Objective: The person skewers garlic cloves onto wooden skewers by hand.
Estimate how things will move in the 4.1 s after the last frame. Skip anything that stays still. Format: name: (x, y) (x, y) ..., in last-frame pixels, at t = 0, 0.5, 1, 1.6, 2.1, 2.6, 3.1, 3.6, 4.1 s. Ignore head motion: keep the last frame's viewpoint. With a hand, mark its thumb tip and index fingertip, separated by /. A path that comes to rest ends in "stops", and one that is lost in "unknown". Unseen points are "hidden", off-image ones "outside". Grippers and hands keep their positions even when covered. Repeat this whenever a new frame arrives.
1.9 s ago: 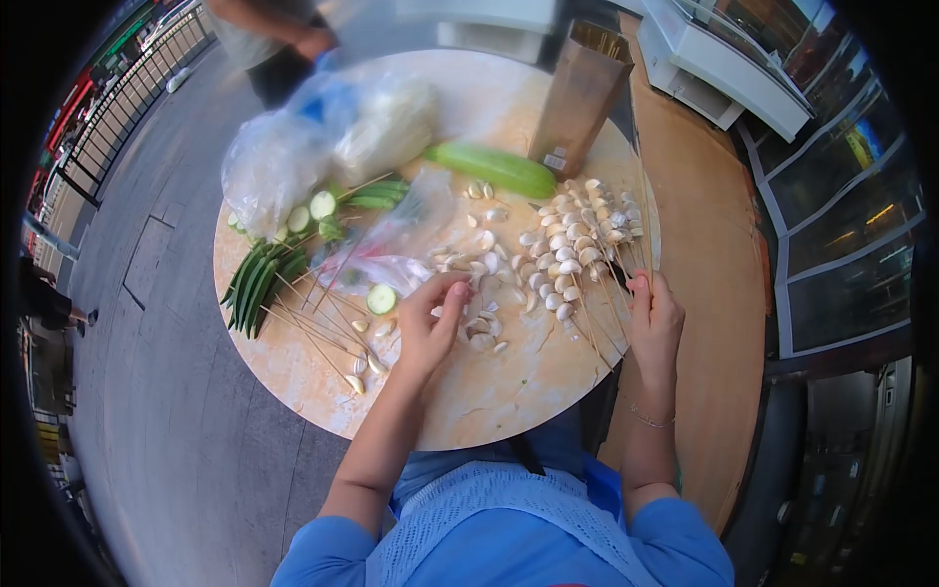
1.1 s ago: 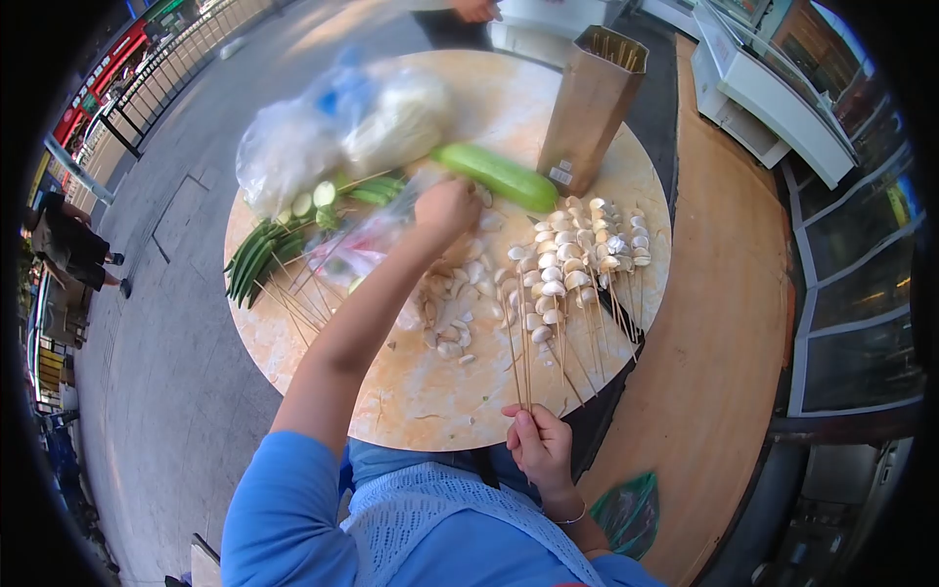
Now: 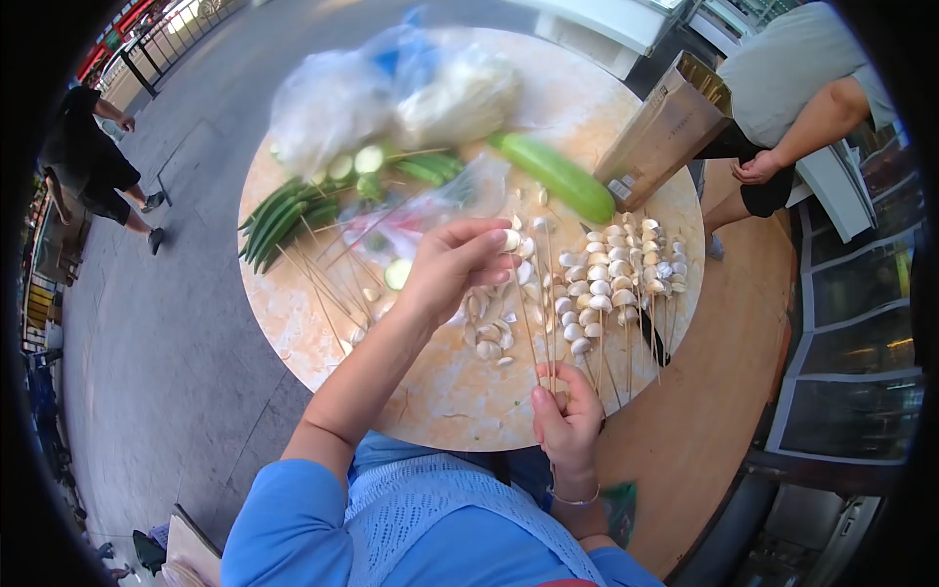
bunch of wooden skewers: (544, 330) (544, 330) (548, 341) (558, 348) (538, 359) (561, 343) (582, 353) (561, 362) (560, 361)
yellowish garlic clove: (511, 239) (513, 252) (513, 276) (522, 282) (515, 295) (553, 373) (566, 386) (546, 394) (544, 395)
left hand: (497, 234)/(506, 226) (504, 247)/(508, 243) (501, 267)/(521, 285) (500, 271)/(525, 287) (502, 283)/(531, 299) (544, 366)/(566, 374) (523, 279)/(532, 264) (520, 268)/(529, 258) (513, 270)/(527, 262)
right hand: (537, 392)/(539, 370) (537, 392)/(539, 371) (546, 405)/(545, 388) (557, 408)/(555, 391) (532, 411)/(525, 412) (552, 383)/(544, 393) (571, 395)/(565, 409) (550, 405)/(548, 417) (548, 407)/(548, 418)

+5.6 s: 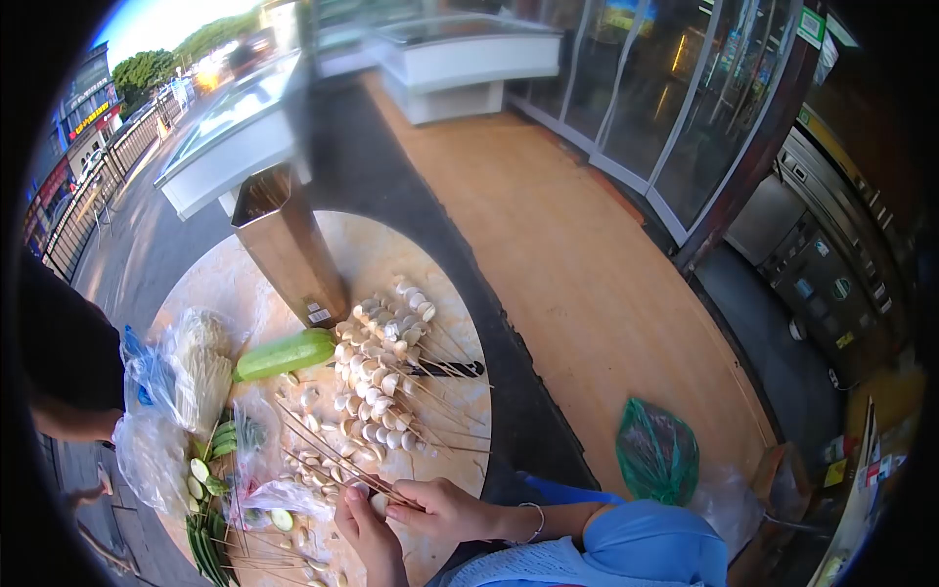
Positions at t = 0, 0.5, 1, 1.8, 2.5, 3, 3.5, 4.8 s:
bunch of wooden skewers: (345, 461) (375, 456) (405, 444) (385, 466) (386, 468) (390, 469) (393, 472) (372, 471)
yellowish garlic clove: hidden (392, 491) (423, 479) (402, 496) (404, 497) (406, 499) (410, 503) (391, 500)
large white garlic clove: (380, 503) (373, 483) (408, 471) (387, 488) (388, 490) (389, 491) (394, 494) (376, 493)
small white garlic clove: hidden hidden hidden (293, 445) (293, 449) (292, 451) (302, 455) (307, 462)
left hand: (347, 489)/(373, 487) (341, 492)/(354, 463) (303, 405)/(297, 399) (296, 451)/(292, 436) (294, 453)/(292, 439) (290, 453)/(292, 442) (299, 458)/(301, 447) (304, 466)/(321, 461)
right hand: (391, 512)/(405, 510) (401, 496)/(407, 502) (431, 483)/(436, 491) (410, 503)/(422, 509) (411, 505)/(422, 510) (413, 506)/(426, 511) (416, 509)/(431, 514) (401, 506)/(409, 511)

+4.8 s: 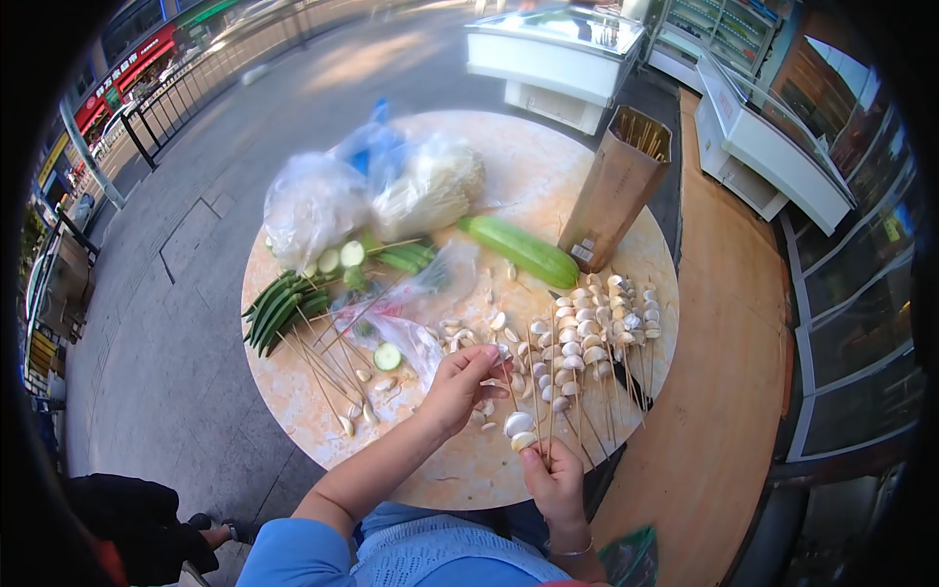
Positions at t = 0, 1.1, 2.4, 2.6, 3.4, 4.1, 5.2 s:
bunch of wooden skewers: (536, 406) (550, 424) (548, 416) (547, 416) (549, 411) (555, 395) (559, 430)
yellowish garlic clove: (524, 440) (535, 450) (534, 445) (535, 447) (532, 445) (538, 422) (545, 459)
large white garlic clove: (518, 424) (532, 435) (529, 428) (528, 430) (528, 426) (534, 406) (541, 444)
small white garlic clove: (499, 352) hidden (410, 339) stops
pale garlic clove: hidden hidden (503, 332) (506, 338) (522, 330) (535, 383) (537, 427)
left hand: (493, 352)/(507, 362) (430, 326)/(430, 310) (492, 325)/(504, 321) (497, 331)/(506, 328) (514, 321)/(536, 338) (531, 381)/(551, 387) (509, 359)/(514, 344)
right hand: (527, 451)/(526, 460) (538, 461)/(537, 470) (536, 454)/(538, 466) (537, 456)/(539, 468) (532, 452)/(530, 462) (540, 429)/(534, 440) (548, 466)/(547, 475)

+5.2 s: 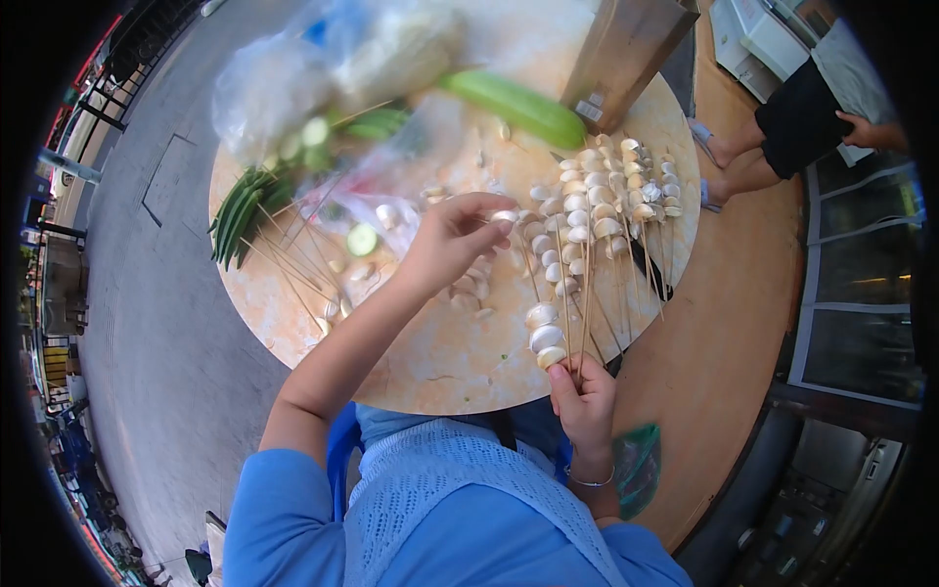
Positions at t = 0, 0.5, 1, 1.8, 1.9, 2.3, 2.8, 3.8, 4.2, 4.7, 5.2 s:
bunch of wooden skewers: (568, 320) (559, 316) (552, 315) (530, 311) (534, 308) (542, 287) (541, 302) (530, 329) (535, 313) (541, 313) (532, 330)
yellowish garlic clove: (552, 357) (541, 354) (536, 357) (514, 350) (518, 345) (526, 328) (532, 339) (527, 355) (527, 346) (529, 345) (523, 358)
large white garlic clove: (546, 338) (535, 335) (529, 336) (508, 330) (512, 323) (520, 307) (525, 321) (522, 338) (524, 329) (526, 329) (517, 341)
pale garlic clove: (541, 316) (529, 312) (523, 313) (504, 306) (510, 300) (514, 285) (521, 302) (517, 321) (520, 311) (522, 310) (513, 323)
white garlic clove: (505, 217) (503, 219) (497, 229) (492, 226) (506, 252) (511, 264) (517, 285) (512, 307) (514, 296) (516, 292) (507, 305)
left hand: (504, 231)/(510, 213) (490, 219)/(505, 206) (488, 230)/(503, 214) (477, 217)/(504, 224) (488, 236)/(513, 244) (492, 254)/(521, 259) (402, 283)/(406, 260) (347, 315)/(349, 295) (345, 314)/(350, 303) (349, 323)/(352, 310) (345, 327)/(347, 317)
right hand: (555, 366)/(554, 376) (545, 365)/(548, 380) (538, 369)/(543, 381) (514, 361)/(518, 375) (516, 357)/(518, 371) (528, 343)/(529, 358) (534, 352)/(533, 364) (531, 364)/(539, 374) (530, 360)/(535, 371) (533, 358)/(535, 372) (527, 366)/(528, 377)

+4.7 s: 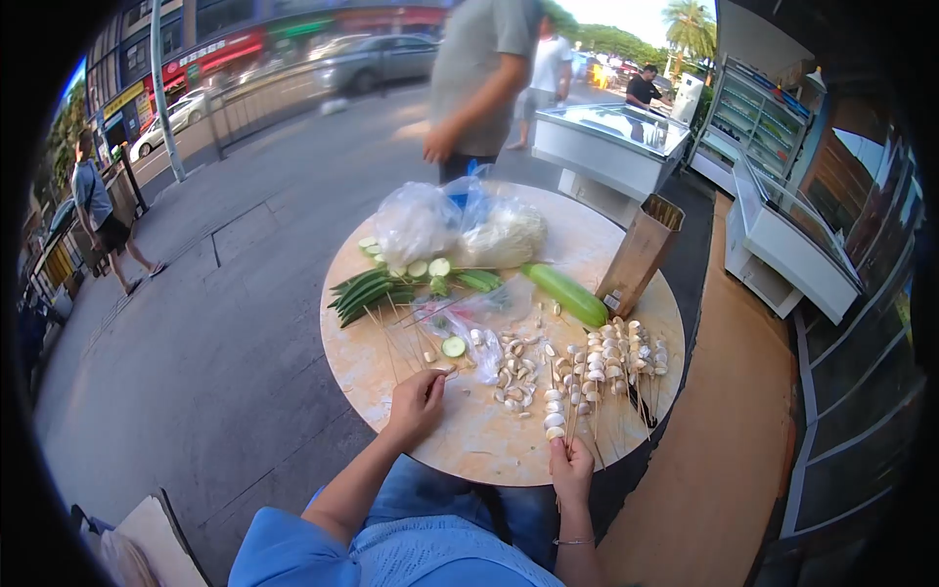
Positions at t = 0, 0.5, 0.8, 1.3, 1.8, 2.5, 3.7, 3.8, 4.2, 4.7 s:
bunch of wooden skewers: (566, 411) (561, 414) (559, 413) (564, 413) (560, 409) (581, 403) (583, 404) (583, 403) (588, 401) (571, 406)
yellowish garlic clove: (555, 433) (551, 435) (552, 435) (554, 433) (552, 430) (568, 424) (570, 425) (570, 425) (574, 423) (560, 429)
large white garlic clove: (555, 421) (550, 422) (551, 421) (554, 420) (550, 417) (567, 413) (567, 415) (567, 415) (572, 412) (556, 419)
pale garlic clove: (555, 408) (550, 409) (551, 408) (553, 407) (549, 405) (567, 401) (566, 404) (567, 403) (573, 401) (553, 407)
white garlic clove: (553, 395) (549, 396) (551, 396) (553, 394) (547, 393) (565, 390) (564, 393) (565, 393) (573, 390) (550, 396)
left hand: (444, 381)/(445, 377) (439, 383)/(440, 380) (440, 383)/(440, 379) (441, 381)/(443, 379) (437, 377)/(438, 374) (481, 332)/(485, 326) (515, 398)/(524, 384) (515, 396)/(523, 382) (544, 386)/(554, 375) (540, 343)/(547, 343)
right hand: (556, 442)/(555, 455) (553, 440)/(552, 451) (555, 439)/(552, 451) (556, 440)/(552, 449) (553, 437)/(551, 448) (569, 430)/(565, 438) (574, 427)/(570, 437) unknown

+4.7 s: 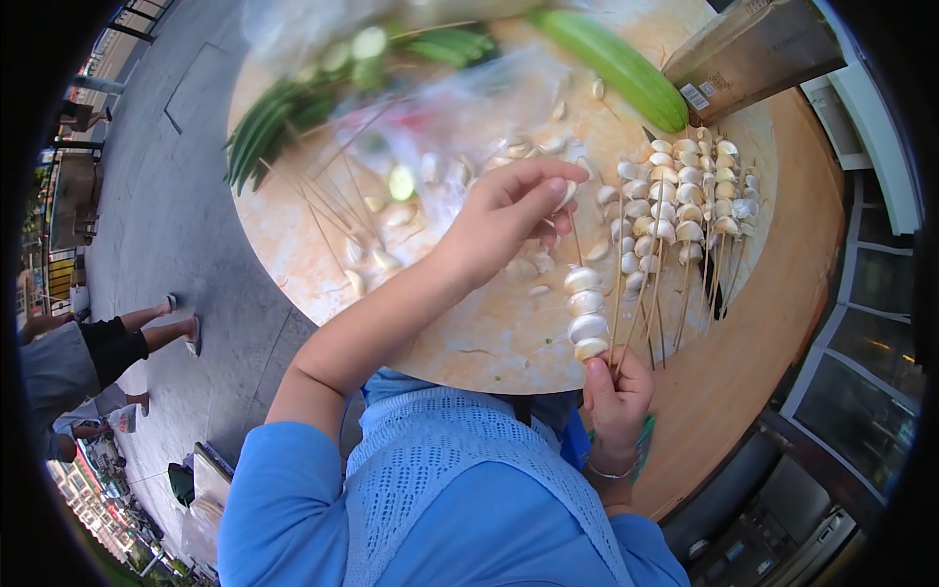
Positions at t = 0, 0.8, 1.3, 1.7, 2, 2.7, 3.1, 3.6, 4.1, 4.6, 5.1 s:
bunch of wooden skewers: (616, 305) (593, 299) (595, 305) (596, 310) (590, 310) (592, 293) (657, 309) (628, 305) (621, 299) (615, 304) (612, 291)
yellowish garlic clove: (591, 348) (573, 340) (576, 347) (578, 352) (571, 350) (566, 332) (626, 344) (600, 341) (593, 337) (586, 341) (583, 325)
large white garlic clove: (588, 327) (568, 318) (571, 325) (573, 331) (565, 330) (563, 309) (628, 324) (599, 320) (592, 314) (585, 319) (583, 303)
pale garlic clove: (585, 302) (564, 295) (566, 301) (568, 306) (561, 306) (560, 284) (633, 301) (600, 294) (592, 290) (585, 294) (585, 277)
white garlic clove: (582, 279) (557, 274) (560, 280) (562, 285) (555, 284) (556, 261) (636, 280) (599, 271) (591, 266) (583, 271) (583, 253)
cream-coloured garlic clove: (566, 192) (542, 190) (546, 194) (546, 203) (540, 211) (555, 239) (640, 259) (598, 249) (588, 244) (579, 247) (583, 232)
white garlic clove: hidden hidden hidden hidden hidden hidden hidden (594, 162) (594, 177) (595, 190) (591, 211)
left hand: (570, 194)/(583, 184) (533, 177)/(547, 176) (539, 183)/(552, 182) (541, 198)/(550, 194) (538, 205)/(544, 201) (551, 230)/(567, 232) (594, 169)/(597, 150) (582, 156)/(593, 147) (578, 174)/(587, 161) (584, 168)/(596, 180) (589, 200)/(602, 217)
right hand: (599, 358)/(595, 370) (575, 352)/(576, 366) unknown

